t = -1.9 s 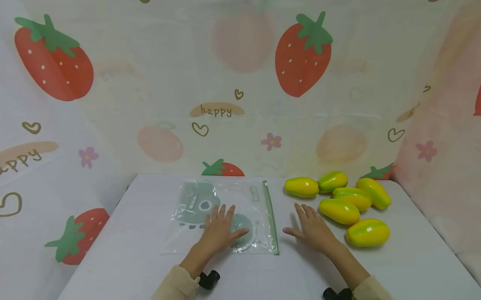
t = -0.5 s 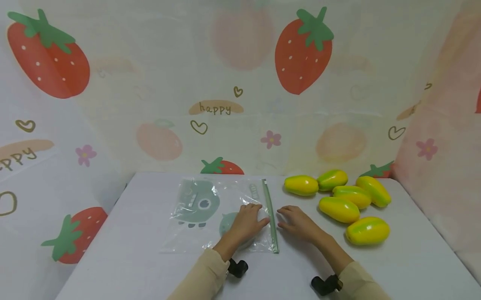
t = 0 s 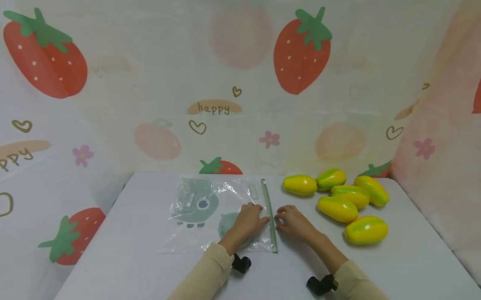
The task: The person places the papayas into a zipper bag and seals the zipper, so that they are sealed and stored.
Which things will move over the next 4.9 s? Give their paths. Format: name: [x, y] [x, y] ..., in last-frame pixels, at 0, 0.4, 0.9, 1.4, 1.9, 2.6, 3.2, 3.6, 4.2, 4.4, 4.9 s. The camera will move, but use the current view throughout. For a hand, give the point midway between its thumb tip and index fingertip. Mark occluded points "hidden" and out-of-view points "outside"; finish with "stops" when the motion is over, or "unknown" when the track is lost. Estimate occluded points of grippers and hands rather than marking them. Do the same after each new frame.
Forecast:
left hand: [261, 210] [262, 210] [262, 212] [263, 211] [262, 216] [260, 215] [258, 214] [253, 215] stops

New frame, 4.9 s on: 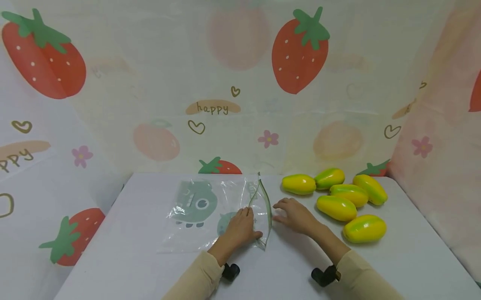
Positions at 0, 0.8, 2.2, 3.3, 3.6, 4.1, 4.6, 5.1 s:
yellow-green papaya: [299, 184] [299, 184] [298, 185] [299, 184] [299, 184] [299, 183] [293, 184] [287, 189]
right hand: [269, 209] [285, 189] [288, 179] [289, 180] [289, 180] [290, 180] [286, 182] [281, 184]

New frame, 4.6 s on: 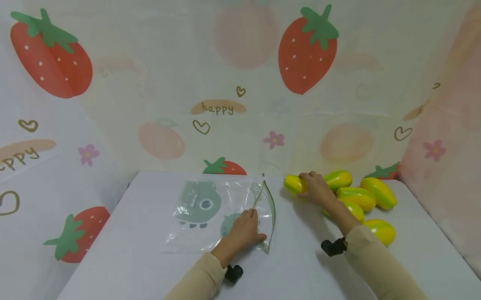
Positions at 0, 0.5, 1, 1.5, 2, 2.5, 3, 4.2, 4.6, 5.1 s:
yellow-green papaya: [298, 186] [292, 191] [284, 194] [277, 200] [275, 203] [275, 202] [275, 203] [276, 203] [276, 204] [272, 204]
left hand: [256, 218] [256, 218] [257, 218] [257, 218] [257, 218] [257, 217] [253, 212] [253, 214] [254, 211] [257, 205]
right hand: [291, 183] [286, 186] [278, 189] [270, 193] [268, 195] stops

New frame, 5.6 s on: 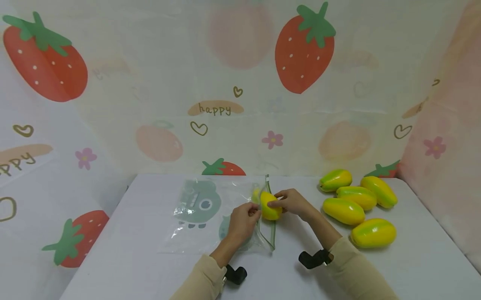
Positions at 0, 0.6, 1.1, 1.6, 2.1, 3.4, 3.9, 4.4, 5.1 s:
yellow-green papaya: [268, 204] [261, 200] [260, 200] [255, 197] [244, 197] stops
right hand: [266, 198] [261, 194] [259, 197] [257, 196] [256, 196] [283, 188] [301, 188] [315, 190] [327, 197]

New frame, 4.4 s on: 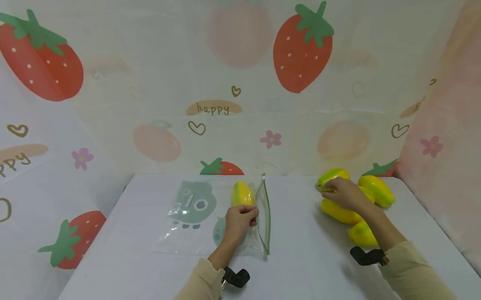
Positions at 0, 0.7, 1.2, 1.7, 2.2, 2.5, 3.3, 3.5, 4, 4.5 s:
yellow-green papaya: [340, 211] [340, 211] [340, 211] [341, 210] [341, 210] [340, 210] [328, 206] [324, 205] [312, 203] [300, 201]
right hand: [313, 189] [326, 196] [330, 201] [330, 205] [330, 205] [329, 205] [320, 201] [316, 200] [306, 197] [294, 196]

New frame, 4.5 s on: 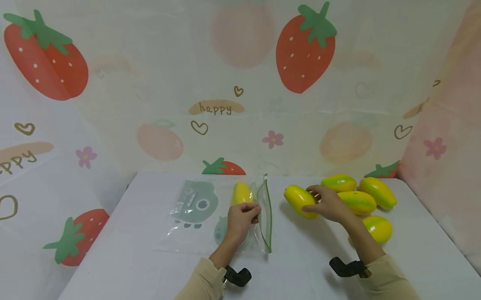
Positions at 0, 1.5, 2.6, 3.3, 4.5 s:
yellow-green papaya: [302, 202] [267, 205] [256, 198] [247, 198] [246, 198]
right hand: [296, 196] [265, 199] [260, 196] [257, 196] [299, 195]

